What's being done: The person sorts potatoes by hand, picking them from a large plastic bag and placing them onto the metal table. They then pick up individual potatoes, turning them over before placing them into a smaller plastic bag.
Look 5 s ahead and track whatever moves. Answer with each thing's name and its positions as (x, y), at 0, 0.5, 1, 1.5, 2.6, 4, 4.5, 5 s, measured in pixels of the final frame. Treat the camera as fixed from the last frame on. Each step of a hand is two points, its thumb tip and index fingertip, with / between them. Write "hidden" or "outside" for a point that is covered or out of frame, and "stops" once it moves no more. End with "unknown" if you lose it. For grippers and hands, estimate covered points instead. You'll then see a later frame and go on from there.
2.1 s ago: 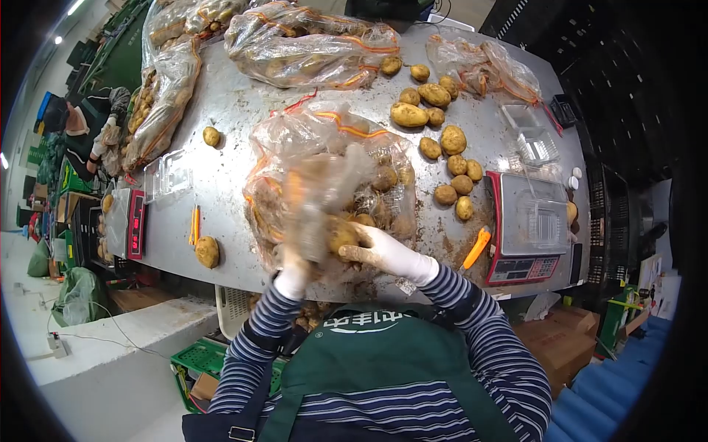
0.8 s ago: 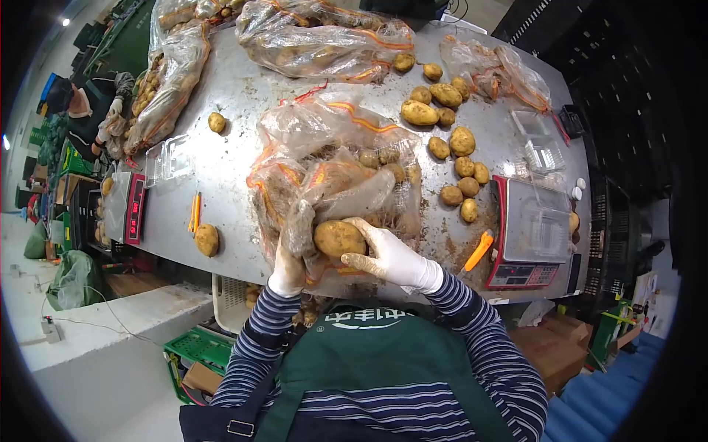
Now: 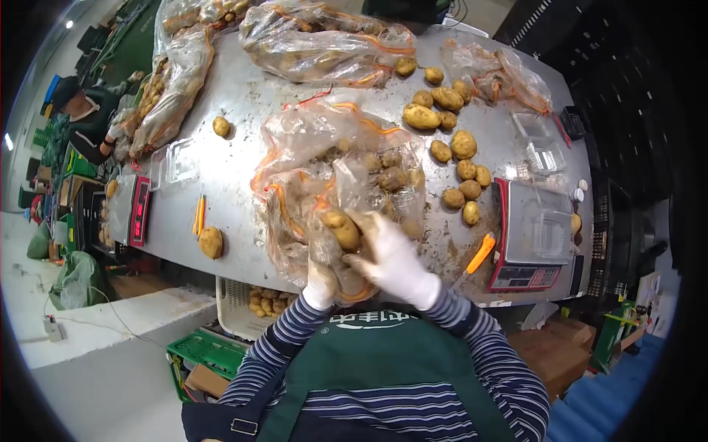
oblong yellow potato: (342, 229) (346, 223) (449, 191) hidden hidden (430, 171) stops
small crumpled dirty plastic bag: (319, 227) (307, 206) (336, 225) (331, 209) (206, 206) (234, 172) stops
large clear orange-striped bag of potatoes: (345, 177) (345, 177) (345, 177) (347, 165) (326, 166) (339, 163) (342, 178) (354, 179)
left hand: (320, 243)/(339, 220) (296, 218)/(312, 197) (339, 221)/(339, 206) (323, 193)/(320, 172) (171, 190)/(175, 180) (341, 254)/(340, 220) (355, 293)/(364, 286) (362, 275)/(371, 259)
right hand: (354, 253)/(359, 211) (349, 233)/(341, 217) (444, 198)/(448, 190) (353, 160)/(349, 158) (336, 119)/(332, 108) (405, 199)/(390, 166) (418, 256)/(415, 247) (481, 172)/(480, 158)

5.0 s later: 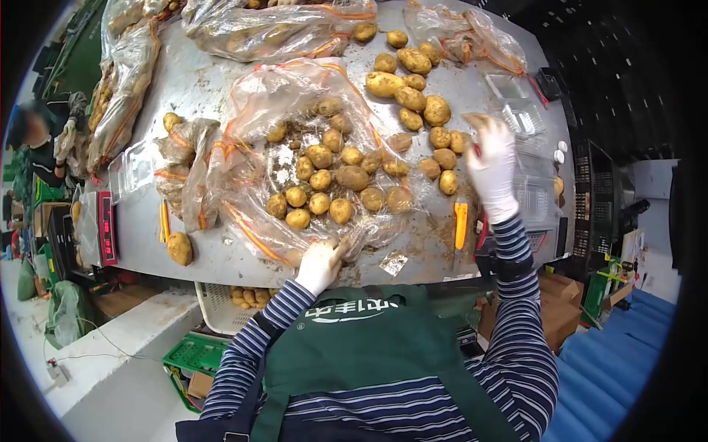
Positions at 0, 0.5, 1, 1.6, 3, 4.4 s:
round brown potato: (399, 200) (399, 200) (399, 202) (464, 199) (317, 258) (317, 248)
small crumpled dirty plastic bag: (190, 171) (190, 171) (190, 171) (208, 198) (272, 185) (296, 221)
left hand: (338, 262)/(346, 245) (323, 278)/(331, 270) (230, 243)/(228, 242) (171, 205)/(177, 190) (222, 199)/(252, 166) (297, 250)/(292, 223)
right hand: (461, 144)/(459, 128) (403, 265)/(396, 255) (405, 213)/(403, 183) (485, 210)/(458, 171) (334, 282)/(306, 211) (310, 274)/(307, 234)

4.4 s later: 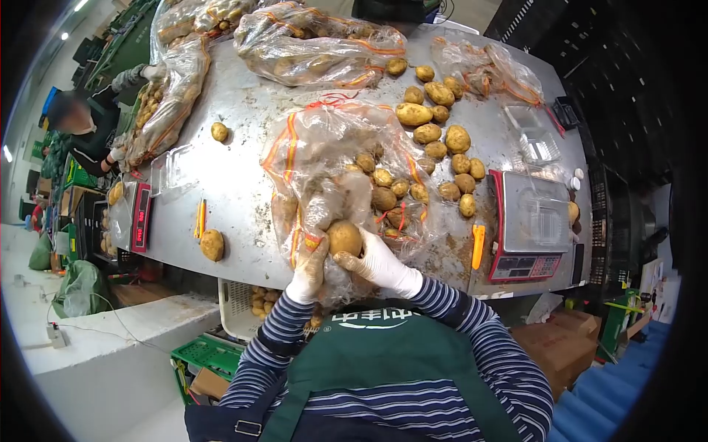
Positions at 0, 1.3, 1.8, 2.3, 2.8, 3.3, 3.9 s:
round brown potato: (344, 239) (350, 249) (348, 254) (350, 246) (324, 241) (329, 236) (336, 252)
small crumpled dirty plastic bag: (330, 210) (318, 221) (320, 219) (284, 231) (313, 210) (316, 206) (329, 213)
left hand: (326, 240)/(325, 219) (331, 255)/(318, 228) (319, 233)/(315, 218) (267, 240)/(267, 222) (287, 216)/(291, 200) (298, 219)/(302, 203) (297, 201)/(313, 195)
right hand: (335, 258)/(336, 230) (364, 264)/(348, 223) (359, 266)/(346, 228) (344, 274)/(342, 216) (318, 260)/(322, 221) (317, 250)/(312, 213) (331, 238)/(320, 234)

